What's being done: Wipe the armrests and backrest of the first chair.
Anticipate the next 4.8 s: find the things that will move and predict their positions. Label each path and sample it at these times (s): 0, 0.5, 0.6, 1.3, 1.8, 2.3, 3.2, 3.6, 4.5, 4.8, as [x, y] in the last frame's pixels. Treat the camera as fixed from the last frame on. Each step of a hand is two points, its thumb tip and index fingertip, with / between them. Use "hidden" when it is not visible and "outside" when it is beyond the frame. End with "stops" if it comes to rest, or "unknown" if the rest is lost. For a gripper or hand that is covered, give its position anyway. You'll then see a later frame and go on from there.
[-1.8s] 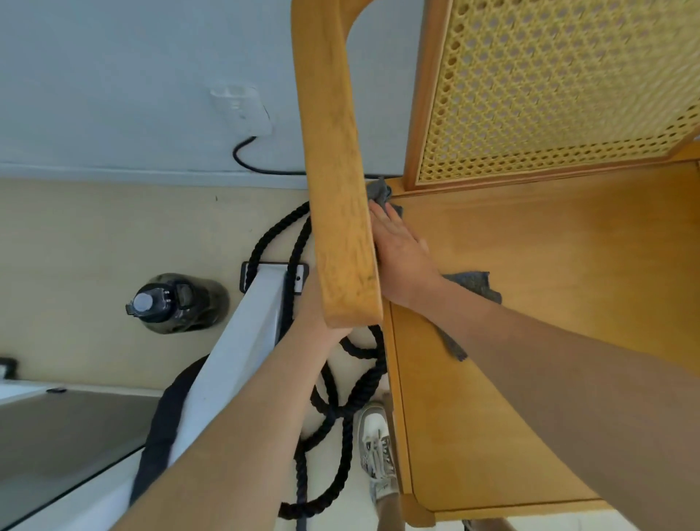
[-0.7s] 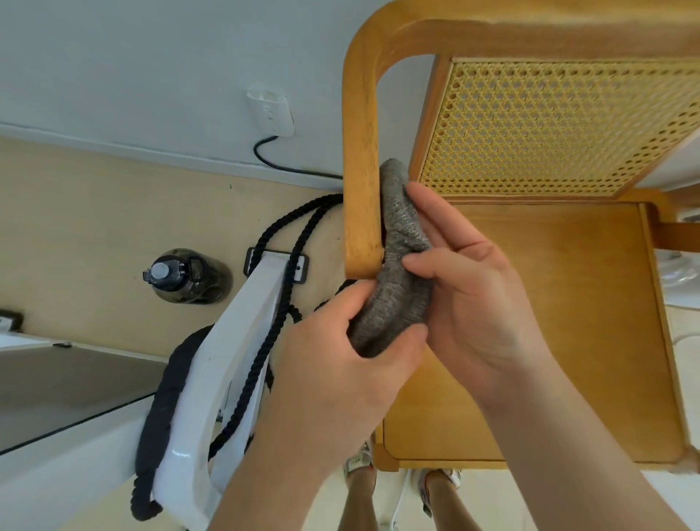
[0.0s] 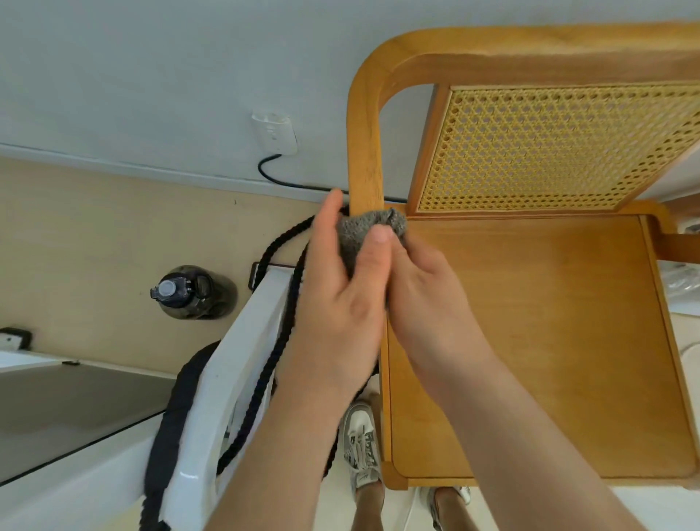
gray cleaning cloth: [366, 232] [364, 163] [365, 212] [367, 160] [418, 85] [472, 89] [662, 84] [593, 98] outside [675, 125]
left hand: [383, 220]/[354, 175] [361, 170]/[341, 128] [363, 219]/[349, 174] [389, 153]/[365, 161] [429, 87]/[412, 67] [432, 8]/[410, 41] [423, 7]/[403, 60] [503, 1]/[472, 61] outside/[562, 52] [605, 8]/[558, 55]
right hand: [375, 225]/[348, 234] [375, 167]/[374, 151] [374, 214]/[370, 185] [383, 166]/[354, 168] [517, 96]/[531, 16] [454, 71]/[472, 2] [570, 79]/[589, 55] [561, 71]/[591, 58] outside outside

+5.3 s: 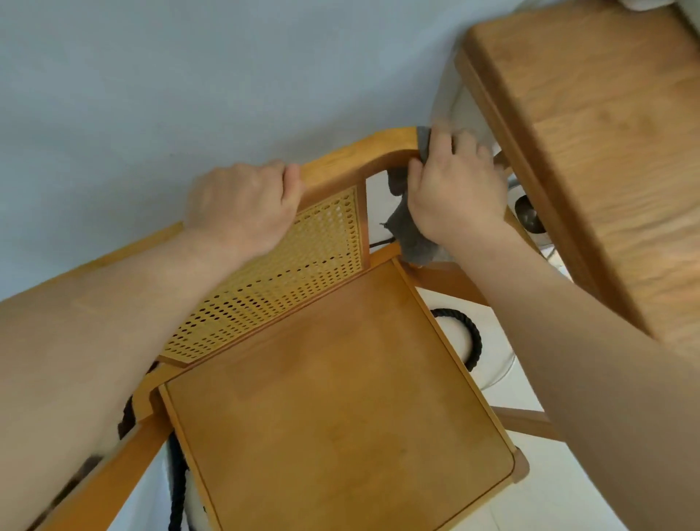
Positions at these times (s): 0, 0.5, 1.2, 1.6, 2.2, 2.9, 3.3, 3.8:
gray cleaning cloth: [411, 208] [471, 191] [369, 215] [306, 252] [351, 214] [340, 232] [347, 207] [353, 274]
right hand: [413, 156]/[437, 124] [457, 222]/[489, 173] [359, 236]/[348, 215] [340, 193]/[360, 187] [317, 215]/[350, 196] [370, 207]/[354, 190] [376, 181]/[361, 187] [372, 229]/[353, 237]

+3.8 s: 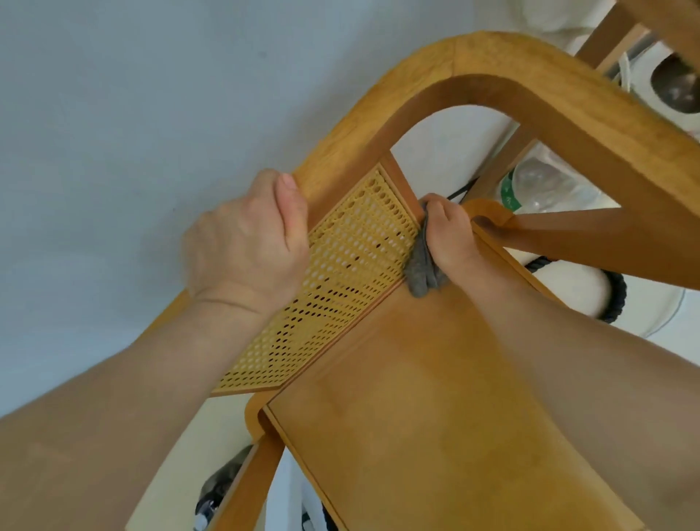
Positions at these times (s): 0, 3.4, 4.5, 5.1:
gray cleaning cloth: [422, 263] [515, 277] [417, 215] [411, 268]
left hand: [288, 174]/[280, 197] [394, 78]/[372, 104] [276, 211]/[273, 231] [263, 217]/[264, 226]
right hand: [432, 202]/[411, 218] [516, 237]/[520, 242] [402, 229]/[415, 202] [401, 271]/[425, 269]

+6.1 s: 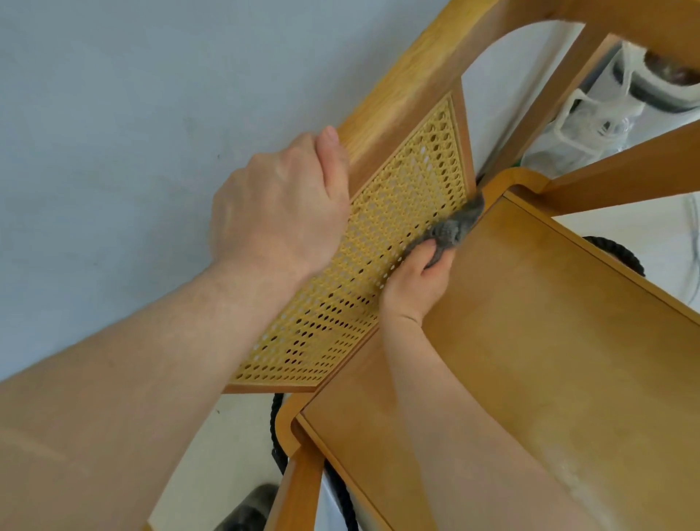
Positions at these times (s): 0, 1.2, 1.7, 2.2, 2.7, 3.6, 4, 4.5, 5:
gray cleaning cloth: [446, 232] [383, 284] [381, 315] [357, 348] [328, 336] [280, 356] [306, 280] [277, 292] [184, 322]
left hand: [331, 126]/[318, 164] [328, 121]/[316, 160] [326, 115]/[318, 152] [165, 335]/[173, 348] [153, 324]/[156, 347] [142, 319]/[158, 341] [143, 315]/[160, 344] [141, 315]/[156, 342] [133, 324]/[149, 347]
right hand: [432, 239]/[425, 230] [351, 301]/[373, 266] [346, 332]/[376, 298] [336, 367]/[371, 334] [331, 380]/[331, 327] [281, 368]/[282, 368] [309, 279]/[283, 286] [271, 295]/[261, 292] [199, 347]/[186, 291]

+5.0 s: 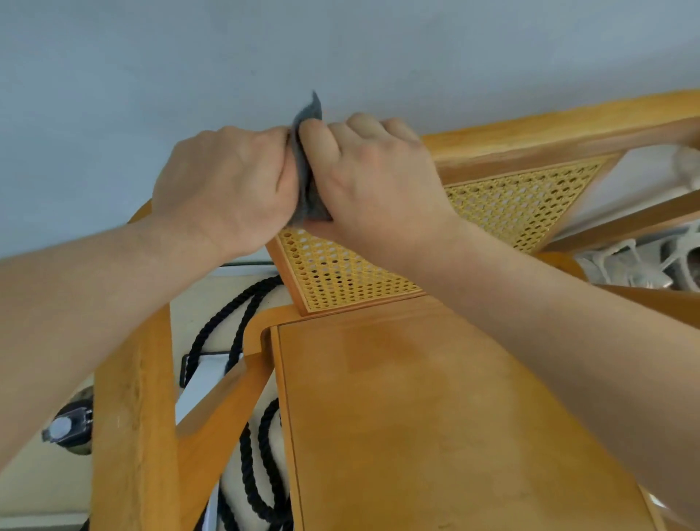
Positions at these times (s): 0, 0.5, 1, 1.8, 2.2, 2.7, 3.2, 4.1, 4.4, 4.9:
gray cleaning cloth: [310, 170] [244, 193] [416, 159] [563, 150] [694, 166] outside outside [418, 333] [413, 318] [300, 327]
left hand: [295, 135]/[271, 167] [220, 91]/[237, 84] [285, 120]/[294, 133] [552, 108]/[498, 131] outside outside outside [352, 439]/[329, 392] [322, 409]/[296, 378] [313, 421]/[281, 383]
right hand: [306, 198]/[329, 148] [230, 154]/[260, 185] [440, 147]/[424, 161] [625, 96]/[603, 75] outside unknown

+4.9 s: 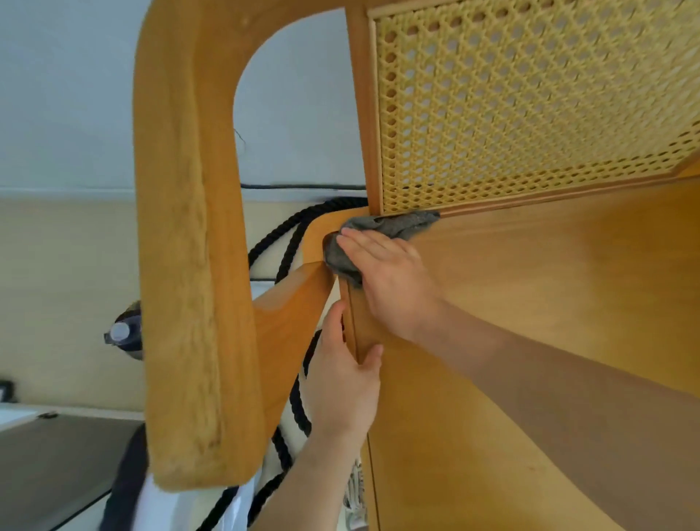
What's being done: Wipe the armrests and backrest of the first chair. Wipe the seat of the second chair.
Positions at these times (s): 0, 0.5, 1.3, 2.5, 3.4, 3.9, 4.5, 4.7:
gray cleaning cloth: [366, 235] [533, 230] [477, 199] [624, 245] outside outside [435, 502] outside
left hand: [380, 340]/[343, 296] [356, 327]/[343, 301] [353, 252]/[345, 246] [609, 278]/[616, 209] [639, 265]/[676, 226] [650, 448]/[666, 425] outside/[388, 518] outside
right hand: [370, 277]/[342, 237] [495, 266]/[504, 227] [434, 236]/[439, 191] [596, 279]/[606, 197] [670, 289]/[689, 248] [664, 462]/[677, 417] outside/[423, 516] outside

